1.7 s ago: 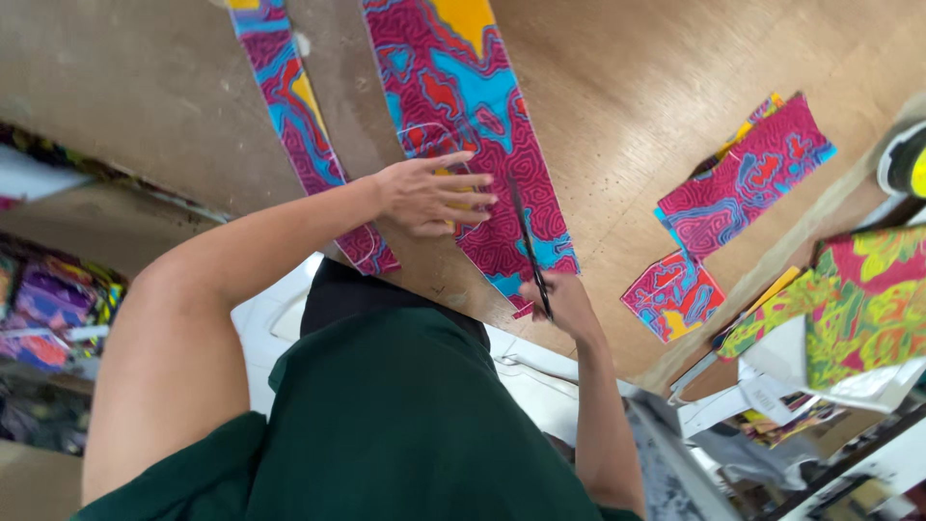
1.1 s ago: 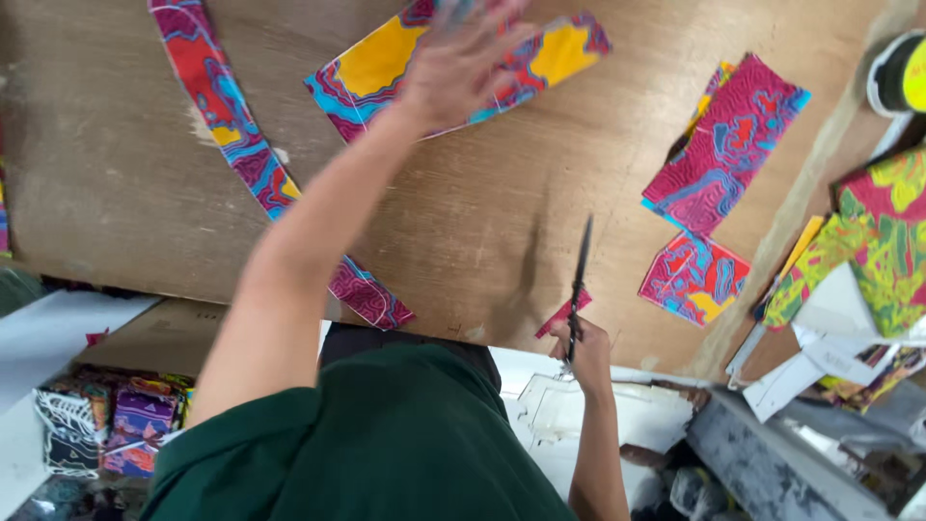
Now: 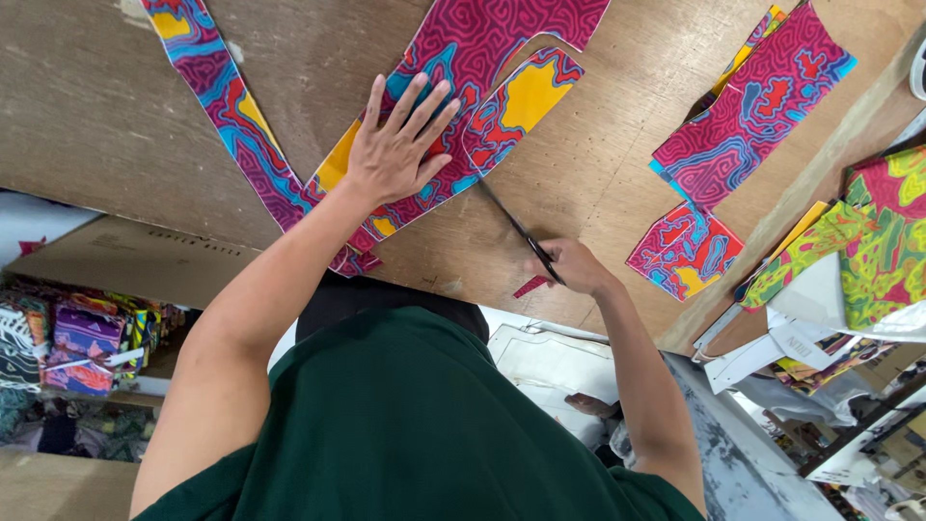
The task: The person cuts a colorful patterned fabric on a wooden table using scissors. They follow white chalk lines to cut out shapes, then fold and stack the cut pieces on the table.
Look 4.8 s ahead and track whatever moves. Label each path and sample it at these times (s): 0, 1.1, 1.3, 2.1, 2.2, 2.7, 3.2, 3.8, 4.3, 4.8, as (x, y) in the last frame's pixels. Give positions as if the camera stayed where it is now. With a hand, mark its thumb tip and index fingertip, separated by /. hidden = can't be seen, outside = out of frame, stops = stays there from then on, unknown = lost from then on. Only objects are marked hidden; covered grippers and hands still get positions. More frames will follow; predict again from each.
black-handled tailor scissors: (524, 234) (523, 226) (513, 220) (469, 219) (461, 222) (455, 226) (464, 213) (545, 238) (514, 229) (464, 238)
wide magenta patterned fabric panel: (456, 94) (474, 100) (475, 94) (475, 81) (478, 81) (469, 82) (462, 73) (464, 27) (479, 28) (466, 47)
rounded yellow and red fabric offcut: hidden hidden hidden hidden hidden (531, 110) (531, 110) (600, 182) (585, 201) (585, 201)
left hand: (449, 160)/(454, 101) (453, 165)/(457, 111) (453, 164)/(458, 110) (452, 159)/(457, 105) (451, 159)/(457, 105) (448, 159)/(457, 106) (447, 155)/(454, 104) (545, 221)/(583, 189) (534, 23)/outside (434, 199)/(433, 202)
right hand: (525, 268)/(538, 275) (518, 254)/(530, 260) (509, 254)/(527, 266) (450, 243)/(457, 262) (441, 241)/(444, 261) (432, 245)/(429, 262) (442, 228)/(435, 249) (496, 263)/(485, 275) (482, 263)/(485, 280) (466, 274)/(478, 286)

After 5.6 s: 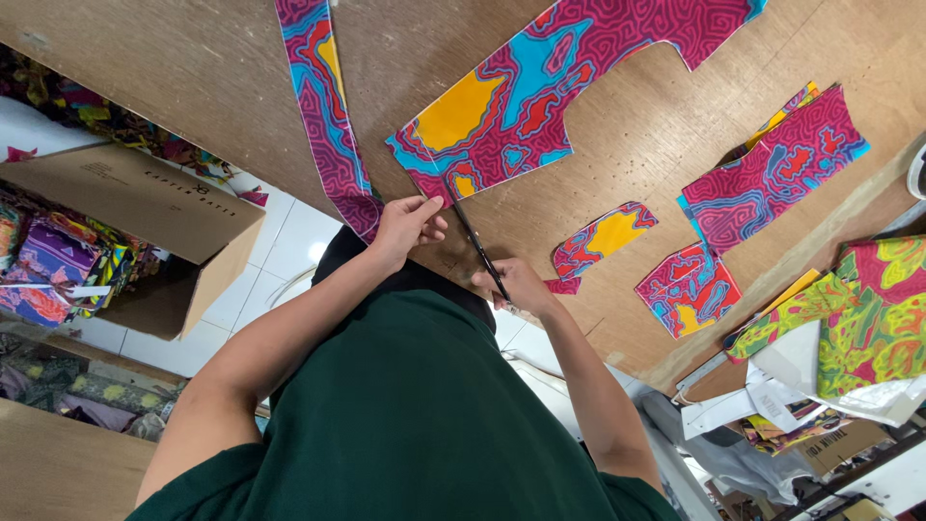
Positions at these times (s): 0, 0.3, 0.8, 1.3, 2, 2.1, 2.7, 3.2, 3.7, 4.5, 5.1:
black-handled tailor scissors: (475, 240) (473, 232) (459, 200) (574, 207) (684, 113) (670, 117) (674, 100) stops
wide magenta patterned fabric panel: (550, 80) (565, 69) (588, 62) (604, 48) (604, 48) (604, 48) (604, 48) (602, 16) (543, 99) (545, 74) (572, 169)
rounded yellow and red fabric offcut: (603, 237) (603, 237) (603, 237) (603, 237) (603, 237) (603, 237) (496, 242) (102, 108) hidden hidden hidden
small magenta and blue fabric offcut: (420, 171) (422, 169) (422, 168) (417, 165) (516, 236) (531, 237) hidden hidden hidden hidden hidden
left hand: (437, 199)/(438, 215) (438, 200)/(439, 215) (440, 204)/(442, 221) (425, 198)/(419, 203) (509, 249)/(502, 239) (518, 251)/(520, 239) (505, 265)/(548, 241) (152, 131)/(105, 95) (442, 68)/(462, 88) (477, 98)/(474, 62) (522, 133)/(529, 105)
right hand: (475, 277)/(487, 290) (470, 262)/(483, 277) (454, 233)/(467, 252) (538, 217)/(554, 235) (681, 152)/(715, 167) (660, 189)/(696, 194) (503, 257)/(519, 240) (475, 161)/(491, 124) (511, 152)/(512, 151) (618, 58)/(641, 52) (626, 189)/(642, 185)

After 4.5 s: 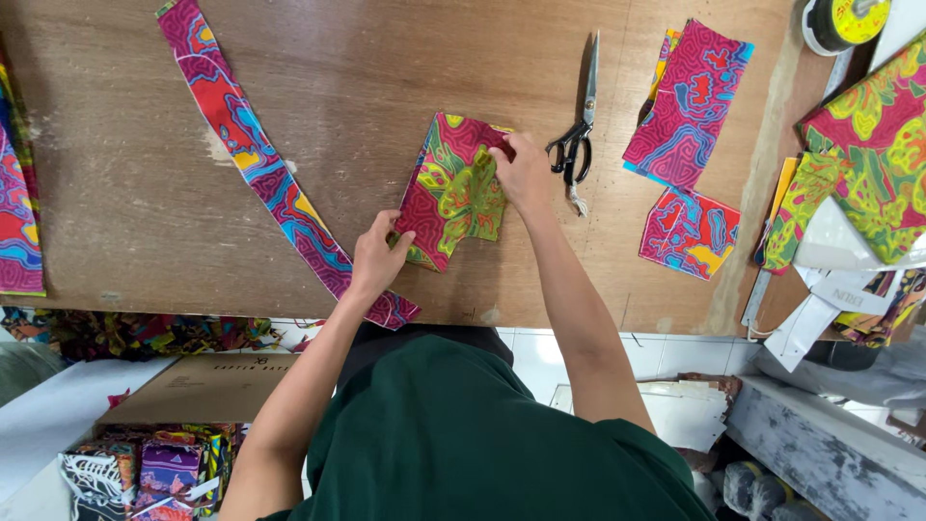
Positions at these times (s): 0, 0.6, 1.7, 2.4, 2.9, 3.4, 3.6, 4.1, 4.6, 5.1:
black-handled tailor scissors: (582, 123) (582, 123) (582, 123) (582, 123) (582, 123) (582, 123) (582, 123) (593, 138) (652, 181) (653, 202)
wide magenta patterned fabric panel: (453, 188) (515, 235) (710, 269) (676, 255) (722, 244) stops
long narrow patterned fabric strip: (268, 174) (268, 174) (268, 174) (268, 174) (268, 174) (268, 174) (339, 266) (364, 270) (438, 269) (430, 183)
red and blue fabric pocket piece: (689, 232) (689, 232) (845, 244) (672, 277) (702, 272) (720, 267) stops
folded magenta and blue fabric piece: (689, 104) (689, 104) (689, 104) (689, 104) (689, 104) (724, 99) (743, 124) (713, 154) stops
left hand: (414, 233)/(398, 213) (460, 235)/(453, 214) (697, 293)/(715, 274) (649, 257)/(644, 254) (631, 282)/(631, 269) (515, 312)/(513, 299) (427, 341)/(419, 324) (458, 325)/(442, 297) (505, 279)/(476, 238) (400, 347)/(409, 334)
right hand: (492, 150)/(505, 137) (568, 223)/(579, 212) (873, 266)/(904, 265) (743, 289)/(765, 282) (732, 261)/(759, 251) (657, 143)/(689, 109) (662, 143)/(691, 121) (573, 213)/(573, 186) (614, 236)/(647, 212) (605, 226)/(608, 244)

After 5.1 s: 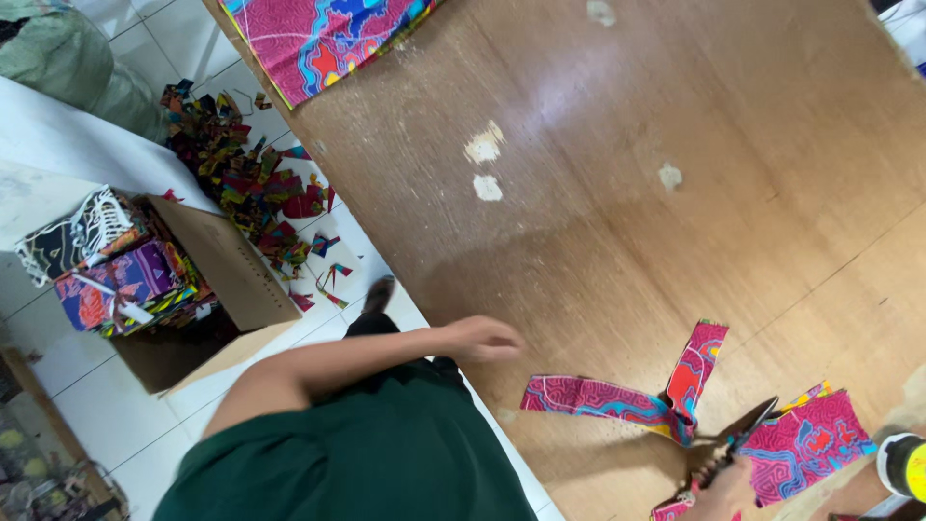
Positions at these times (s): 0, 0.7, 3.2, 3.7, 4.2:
black-handled tailor scissors: (734, 441) (615, 225) hidden (568, 242) (542, 237)
large chalk-marked patterned fabric sheet: (321, 36) (321, 36) outside outside outside
left hand: (514, 355)/(521, 351) (363, 183)/(371, 184) (481, 55)/(503, 28) (404, 25)/outside outside
right hand: (715, 428)/(701, 441) (594, 211)/(608, 220) unknown

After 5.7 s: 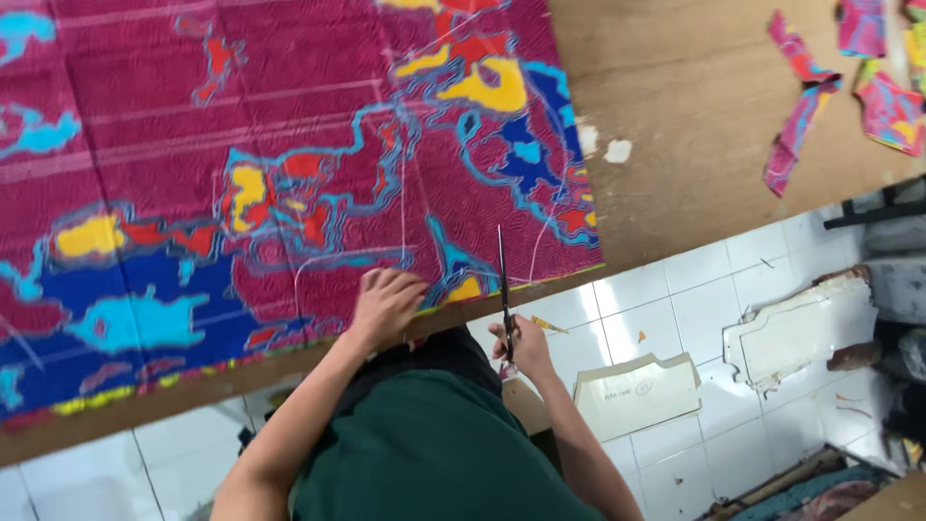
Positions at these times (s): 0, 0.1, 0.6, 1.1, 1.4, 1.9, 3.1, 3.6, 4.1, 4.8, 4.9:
black-handled tailor scissors: (505, 304) (498, 324) (490, 378) (474, 350) (472, 348) (474, 339) (461, 257) (450, 224) (453, 189) (459, 207) (457, 210)
large chalk-marked patterned fabric sheet: (282, 181) (289, 189) (319, 229) (354, 252) (357, 257) (355, 258) (346, 229) (337, 218) (348, 165) (351, 160) (336, 183)
left hand: (418, 301)/(419, 289) (438, 309)/(439, 296) (441, 312)/(442, 306) (454, 336)/(458, 338) (444, 320)/(448, 333) (447, 319)/(448, 340) (450, 311)/(448, 333) (448, 308)/(445, 330) (464, 316)/(465, 327) (472, 346)/(487, 294) (466, 351)/(482, 300)
right hand: (498, 328)/(496, 335) (493, 350)/(492, 358) (489, 409)/(499, 419) (472, 379)/(472, 395) (471, 376)/(472, 392) (473, 362)/(476, 384) (456, 269)/(461, 293) (444, 235)/(452, 261) (446, 206)/(450, 233) (463, 219)/(460, 246) (460, 223)/(457, 252)

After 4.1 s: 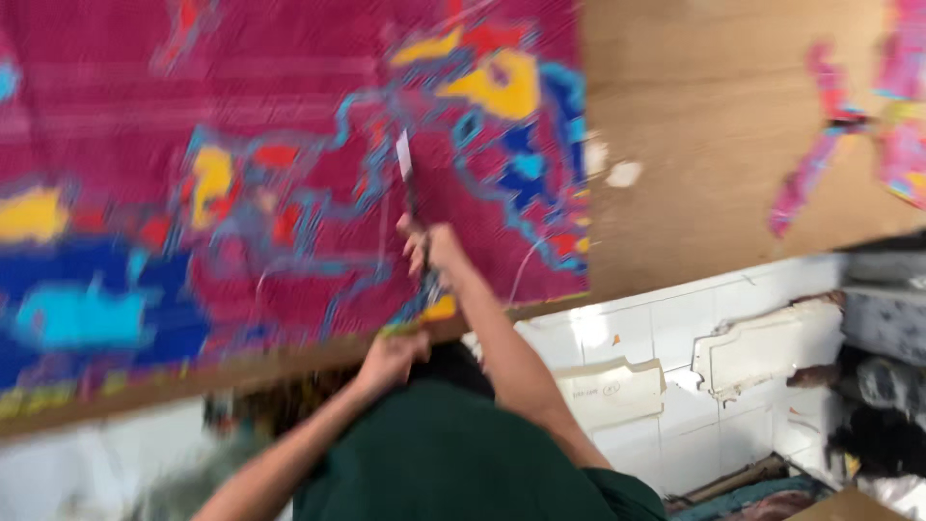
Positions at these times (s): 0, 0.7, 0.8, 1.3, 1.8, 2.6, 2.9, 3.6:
black-handled tailor scissors: (412, 203) (419, 222) (417, 224) (410, 199) (404, 140) (389, 58) (386, 21) outside
large chalk-marked patterned fabric sheet: (289, 174) (291, 170) (274, 196) (269, 195) (272, 179) (264, 161) (261, 148) (273, 119)
left hand: (420, 340)/(421, 350) (427, 371)/(446, 318) (422, 375)/(440, 324) (415, 366)/(435, 323) (403, 356)/(431, 316) (404, 348)/(430, 319) (406, 339)/(432, 312) (406, 325)/(434, 298)
right hand: (403, 223)/(409, 250) (422, 236)/(420, 263) (420, 240)/(416, 269) (403, 216)/(408, 245) (397, 159)/(401, 194) (383, 73)/(389, 115) (378, 35)/(386, 78) outside

